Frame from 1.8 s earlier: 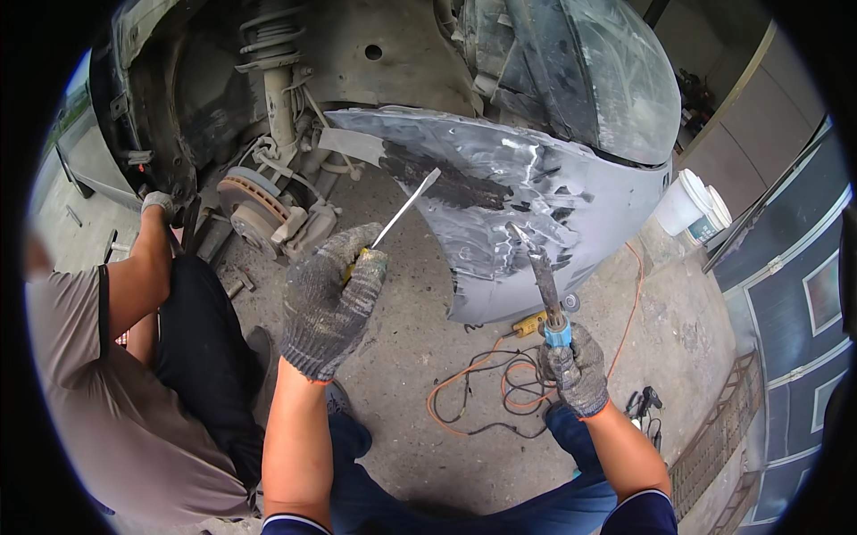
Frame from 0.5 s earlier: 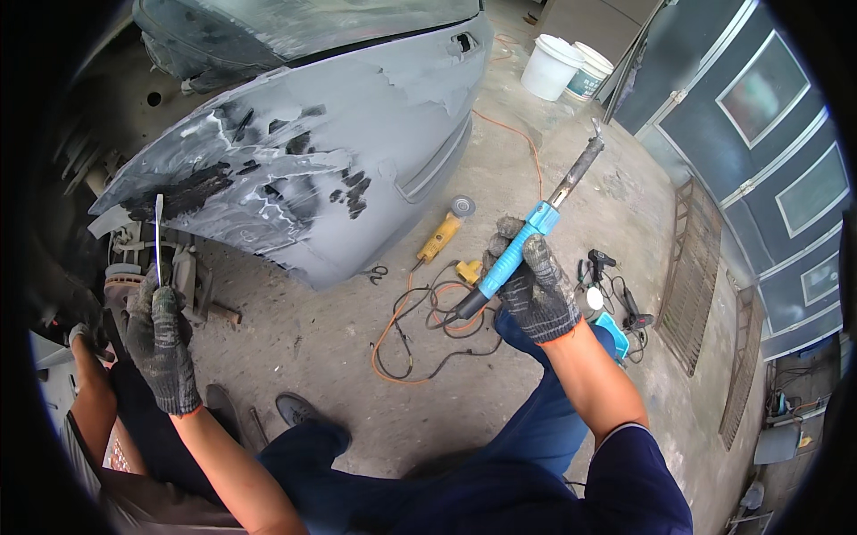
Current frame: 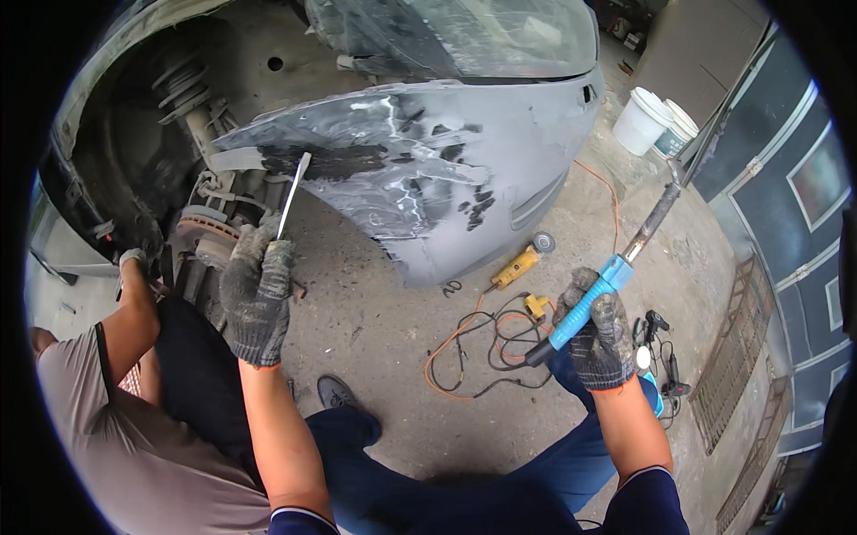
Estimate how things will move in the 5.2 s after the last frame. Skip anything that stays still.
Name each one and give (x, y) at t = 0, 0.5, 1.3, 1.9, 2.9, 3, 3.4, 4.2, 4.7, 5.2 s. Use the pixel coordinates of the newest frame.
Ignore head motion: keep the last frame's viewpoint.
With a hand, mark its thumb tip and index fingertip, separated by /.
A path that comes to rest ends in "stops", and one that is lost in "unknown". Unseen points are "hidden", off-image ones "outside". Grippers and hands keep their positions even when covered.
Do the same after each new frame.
flathead screwdriver with yellow and black handle: (284, 219) (288, 223) (283, 231) (284, 230) (287, 228) (289, 231) (432, 325) (460, 325) (465, 323) (328, 242)
soldering iron with blue handle: (616, 273) (610, 279) (610, 282) (608, 281) (609, 289) (609, 291) (607, 276) (586, 271) (571, 278) (625, 296)
left hand: (278, 248)/(278, 227) (283, 250)/(283, 227) (279, 257)/(277, 235) (282, 252)/(279, 232) (287, 251)/(286, 232) (291, 257)/(288, 241) (467, 357)/(448, 306) (474, 360)/(451, 348) (487, 362)/(478, 329) (332, 274)/(346, 254)
right hand: (595, 304)/(579, 275) (596, 303)/(576, 281) (599, 306)/(578, 287) (593, 307)/(573, 289) (587, 316)/(574, 295) (586, 317)/(574, 296) (567, 289)/(564, 268) (532, 288)/(530, 268) (517, 302)/(511, 289) (597, 319)/(602, 285)

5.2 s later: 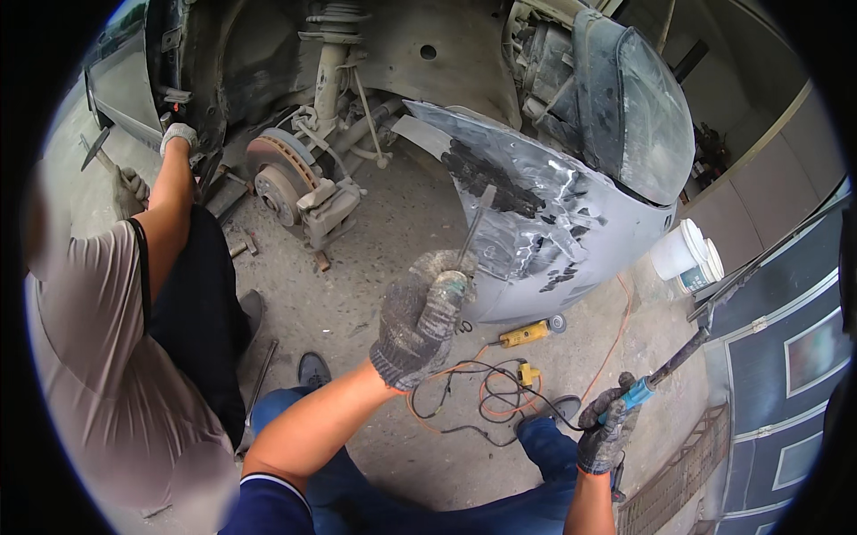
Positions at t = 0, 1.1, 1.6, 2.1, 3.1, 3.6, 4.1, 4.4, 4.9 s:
flathead screwdriver with yellow and black handle: (465, 249) (398, 93) (415, 92) (403, 91) (395, 89) stops
soldering iron with blue handle: (640, 391) (601, 275) (587, 256) (593, 246) (591, 239) (590, 241) (589, 244) (590, 248) (593, 254)
left hand: (462, 279)/(469, 267) (430, 118)/(430, 106) (441, 120)/(437, 110) (437, 123)/(435, 108) (435, 122)/(428, 104) stops
right hand: (616, 400)/(623, 377) (593, 291)/(589, 279) (579, 274)/(583, 267) (587, 267)/(590, 252) (583, 258)/(592, 242) (583, 262)/(592, 246) (581, 264)/(587, 248) (583, 268)/(589, 254) (585, 273)/(592, 258)

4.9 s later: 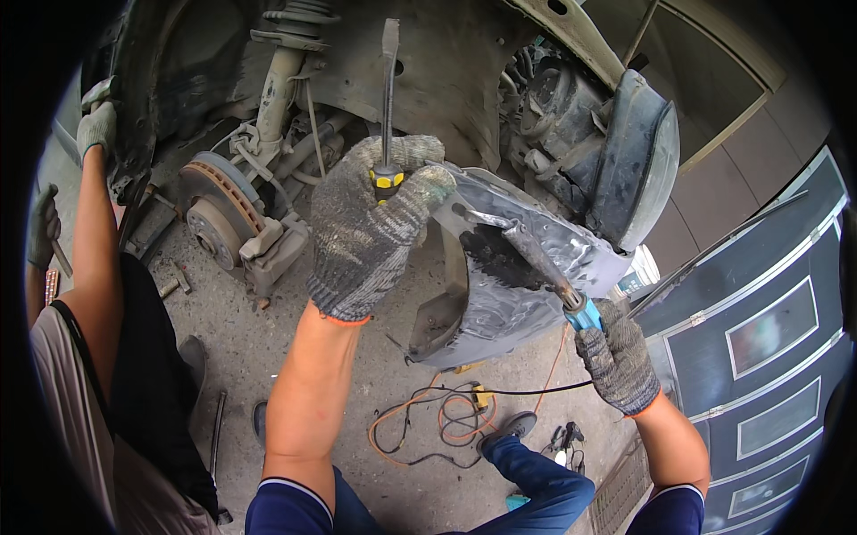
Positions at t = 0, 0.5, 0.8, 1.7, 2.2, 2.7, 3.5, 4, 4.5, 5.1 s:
flathead screwdriver with yellow and black handle: (387, 128) (385, 127) (384, 127) (398, 131) (400, 131) (400, 129) (397, 128) (398, 128) (396, 126) (352, 140)
soldering iron with blue handle: (583, 314) (581, 316) (583, 317) (577, 314) (578, 305) (578, 310) (577, 322) (574, 324) (569, 328) (559, 311)
left hand: (441, 179)/(428, 157) (440, 180)/(426, 155) (440, 178)/(426, 153) (443, 182)/(433, 156) (441, 180)/(432, 153) (445, 180)/(432, 154) (443, 181)/(429, 154) (447, 181)/(433, 154) (445, 181)/(432, 154) (391, 168)/(387, 145)
right hand: (577, 335)/(579, 316) (576, 335)/(577, 314) (577, 335)/(577, 312) (572, 335)/(573, 313) (573, 327)/(576, 299) (577, 326)/(579, 309) (570, 341)/(576, 314) (571, 338)/(573, 319) (562, 347)/(567, 322) (557, 330)/(558, 311)

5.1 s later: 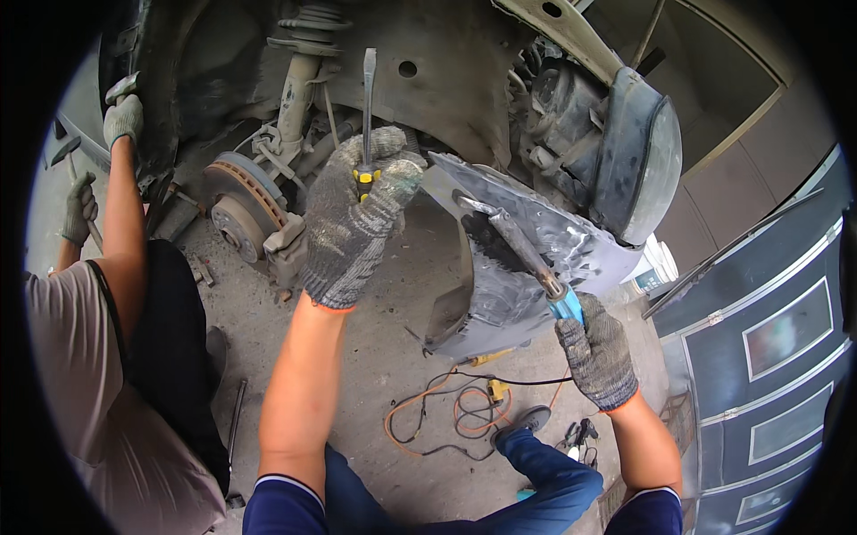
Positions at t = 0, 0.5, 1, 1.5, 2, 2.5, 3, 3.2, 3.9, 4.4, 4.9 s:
flathead screwdriver with yellow and black handle: (367, 143) (402, 265) (408, 263) (409, 262) (407, 262) (405, 261) (406, 262) (409, 262) (418, 258) stops
soldering iron with blue handle: (565, 302) (553, 296) (557, 298) (552, 302) (552, 305) (547, 306) (547, 311) (553, 313) (562, 315) (561, 308) (565, 304)
left hand: (402, 168)/(399, 146) (398, 295)/(388, 259) (406, 292)/(398, 260) (405, 290)/(397, 255) (405, 291)/(395, 255) (403, 290)/(393, 255) (405, 290)/(397, 259) (407, 289)/(398, 255) stops
right hand: (562, 320)/(565, 303) (548, 316)/(555, 298) (555, 316)/(558, 299) (546, 320)/(551, 307) (545, 323)/(550, 303) (539, 325)/(547, 302) (539, 329)/(544, 316) (548, 329)/(547, 321) (559, 334)/(551, 325) (559, 328)/(552, 318) (561, 327)/(560, 317)

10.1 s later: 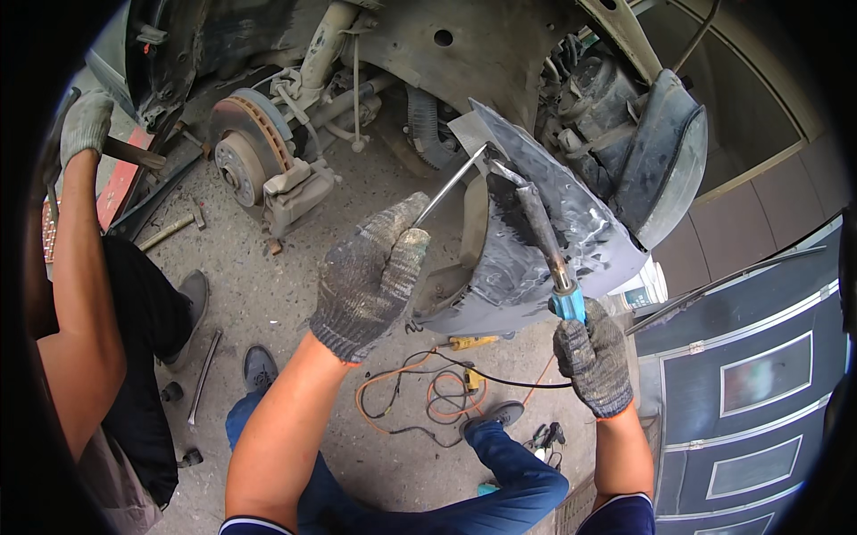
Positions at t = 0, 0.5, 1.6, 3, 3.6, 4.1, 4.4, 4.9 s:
soldering iron with blue handle: (568, 304) (569, 303) (554, 306) (552, 310) (550, 311) (550, 312) (552, 307) (551, 301)
right hand: (563, 322)/(557, 314) (564, 320)/(557, 314) (545, 325)/(545, 318) (541, 328)/(543, 323) (539, 328)/(541, 323) (538, 329)/(539, 326) (540, 324)/(539, 317) (540, 320)/(538, 320)

